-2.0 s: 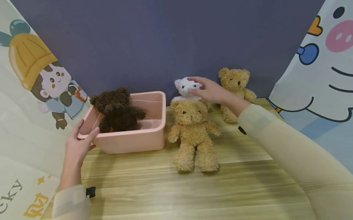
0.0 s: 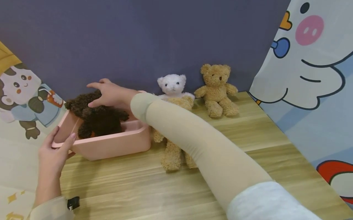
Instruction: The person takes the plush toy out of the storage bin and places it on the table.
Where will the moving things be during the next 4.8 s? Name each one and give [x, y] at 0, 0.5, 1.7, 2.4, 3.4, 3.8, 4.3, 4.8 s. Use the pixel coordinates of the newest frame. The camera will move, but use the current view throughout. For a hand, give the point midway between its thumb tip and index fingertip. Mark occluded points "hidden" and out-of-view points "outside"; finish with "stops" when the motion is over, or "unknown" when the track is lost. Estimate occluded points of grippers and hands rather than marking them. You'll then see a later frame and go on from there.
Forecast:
dark brown teddy bear: [98, 117] [98, 117] [98, 117] [97, 121] [88, 121] [86, 119] [109, 111] [115, 108]
right hand: [85, 95] [83, 101] [86, 104] [86, 111] [75, 114] [86, 110] [126, 110] [138, 107]

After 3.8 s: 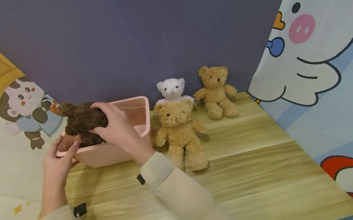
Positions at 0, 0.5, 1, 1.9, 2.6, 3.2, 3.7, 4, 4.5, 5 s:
dark brown teddy bear: [88, 125] [110, 117] [116, 114] [143, 105] [181, 99] [224, 93] [246, 91] [246, 98] [238, 119] [234, 120]
right hand: [88, 117] [127, 115] [138, 112] [176, 102] [217, 97] [264, 98] [281, 85] [264, 87] [242, 99] [239, 100]

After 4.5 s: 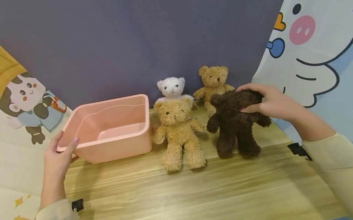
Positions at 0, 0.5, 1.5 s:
dark brown teddy bear: [237, 119] [233, 120] [229, 117]

